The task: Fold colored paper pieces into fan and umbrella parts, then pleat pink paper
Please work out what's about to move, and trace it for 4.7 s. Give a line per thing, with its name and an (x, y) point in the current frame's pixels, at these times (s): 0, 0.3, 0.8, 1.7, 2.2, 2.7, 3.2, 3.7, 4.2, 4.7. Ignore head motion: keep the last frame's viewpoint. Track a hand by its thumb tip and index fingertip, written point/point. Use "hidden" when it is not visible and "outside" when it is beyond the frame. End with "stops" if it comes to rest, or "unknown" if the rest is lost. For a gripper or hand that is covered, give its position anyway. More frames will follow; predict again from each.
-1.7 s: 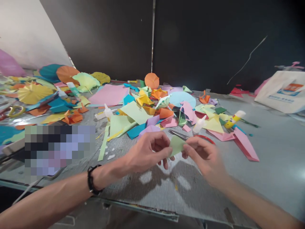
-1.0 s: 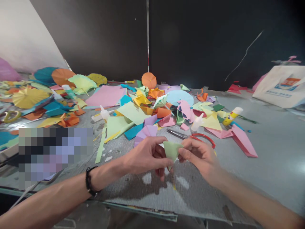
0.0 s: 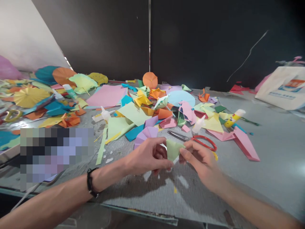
small folded light green paper: (173, 150) (173, 148) (176, 144) (175, 146) (176, 150) (177, 148) (176, 146) stops
left hand: (177, 168)/(173, 157) (180, 167)/(172, 156) (173, 144)/(168, 148) (172, 151)/(171, 155) (171, 159)/(172, 165) (176, 155)/(170, 165) (177, 150)/(170, 162) (176, 151)/(165, 165) (176, 150)/(172, 161) (174, 145)/(170, 151)
right hand: (181, 148)/(183, 158) (180, 145)/(183, 156) (183, 139)/(186, 150) (175, 149)/(176, 152) (173, 154)/(176, 152) (176, 151)/(177, 156) (179, 145)/(174, 156) (179, 144)/(176, 157) (182, 142)/(178, 155) (178, 148)/(175, 157)

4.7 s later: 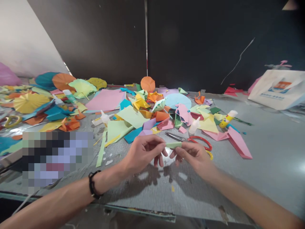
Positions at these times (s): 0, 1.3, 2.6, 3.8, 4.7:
small folded light green paper: (173, 145) (169, 149) (173, 150) (173, 148) (176, 155)
left hand: (170, 145)/(167, 151) (172, 151)/(172, 155) (173, 152)/(171, 150) (173, 149)/(168, 159) (175, 157)/(168, 166)
right hand: (174, 148)/(172, 157) (170, 152)/(169, 154) (175, 155)/(173, 143) (174, 149)/(180, 163) (169, 158)/(173, 165)

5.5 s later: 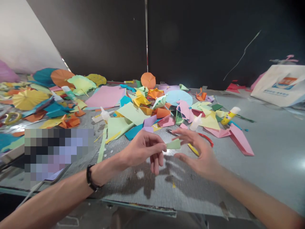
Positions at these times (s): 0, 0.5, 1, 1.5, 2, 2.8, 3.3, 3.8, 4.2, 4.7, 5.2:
small folded light green paper: (173, 145) (176, 148) (173, 151) (172, 149) (173, 146) (171, 151) (171, 151) (171, 157) (160, 130) (171, 147) (171, 155)
left hand: (172, 147)/(166, 156) (174, 148)/(174, 152) (175, 151)/(169, 159) (175, 151)/(170, 160) (173, 144)/(172, 149) (175, 148)/(171, 156) (176, 151)/(170, 159) (175, 160)/(170, 172) (157, 131)/(157, 141) (169, 150)/(168, 151) (163, 155)/(168, 157)
right hand: (174, 153)/(174, 137) (178, 149)/(176, 152) (171, 152)/(173, 157) (173, 150)/(174, 154) (174, 148)/(175, 153) (170, 152)/(169, 162) (171, 155)/(168, 164) (173, 158)/(173, 160) (183, 143)/(184, 145) (176, 150)/(178, 154) (179, 156)/(174, 159)

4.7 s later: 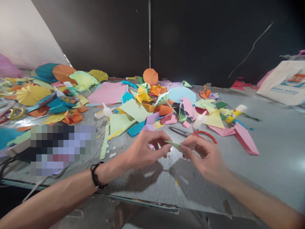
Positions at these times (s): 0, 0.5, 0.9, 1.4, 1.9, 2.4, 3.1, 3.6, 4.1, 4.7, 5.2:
small folded light green paper: (175, 145) (174, 153) (183, 139) (176, 149) (175, 153) (173, 149) (175, 149) (177, 147) (179, 145) (175, 141) (168, 131)
scissors with red and yellow handles: (192, 135) (192, 135) (192, 135) (192, 135) (192, 135) (192, 135) (192, 135) (192, 135) (192, 135) (193, 138) (203, 134)
left hand: (172, 148)/(171, 149) (167, 153)/(171, 155) (162, 138)/(165, 138) (173, 151)/(173, 154) (170, 157)/(170, 160) (172, 149)/(169, 151) (177, 149)/(174, 156) (178, 148)/(175, 157) (180, 152)/(175, 159) (177, 147)/(170, 148) (171, 138)/(164, 137)
right hand: (180, 148)/(181, 153) (182, 154)/(178, 158) (193, 143)/(190, 147) (181, 151)/(179, 149) (180, 153)/(180, 155) (179, 149)/(176, 150) (175, 149)/(173, 156) (187, 148)/(178, 144) (177, 147)/(180, 159) (204, 146)/(204, 144) (197, 139)/(192, 143)

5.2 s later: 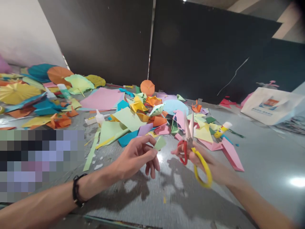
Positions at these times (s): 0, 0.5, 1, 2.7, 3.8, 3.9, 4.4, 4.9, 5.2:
small folded light green paper: (160, 144) (159, 142) (155, 140) (157, 152) (158, 153) (158, 153) stops
scissors with red and yellow handles: (192, 149) (186, 159) (178, 168) (177, 181) (178, 182) stops
left hand: (162, 151)/(155, 149) (161, 148)/(153, 161) (159, 145)/(153, 156) (154, 158)/(148, 168) (157, 160)/(148, 170) (157, 160)/(149, 169) (157, 162)/(160, 170) stops
right hand: (187, 153)/(182, 156) (177, 161)/(175, 169) (174, 174)/(176, 179) (163, 189)/(173, 189) (165, 186)/(174, 187) (167, 189)/(175, 189) (170, 188)/(174, 193) stops

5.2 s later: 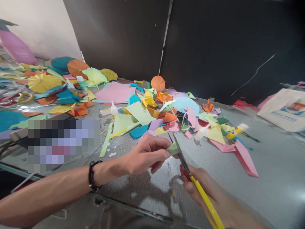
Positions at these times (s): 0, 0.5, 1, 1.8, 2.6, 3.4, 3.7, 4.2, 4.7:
left hand: (170, 156)/(174, 162) (175, 151)/(174, 162) (174, 150)/(172, 162) (175, 153)/(171, 163) (176, 151)/(167, 163) (177, 150)/(166, 162) (176, 151)/(165, 162) (175, 152)/(169, 163) (176, 149)/(169, 161)
right hand: (183, 180)/(184, 190) (182, 179)/(184, 190) (180, 181)/(180, 189) (181, 183)/(179, 186) (180, 182)/(176, 180) (185, 187)/(179, 185) (184, 185)/(178, 184) (182, 182)/(179, 186) unknown

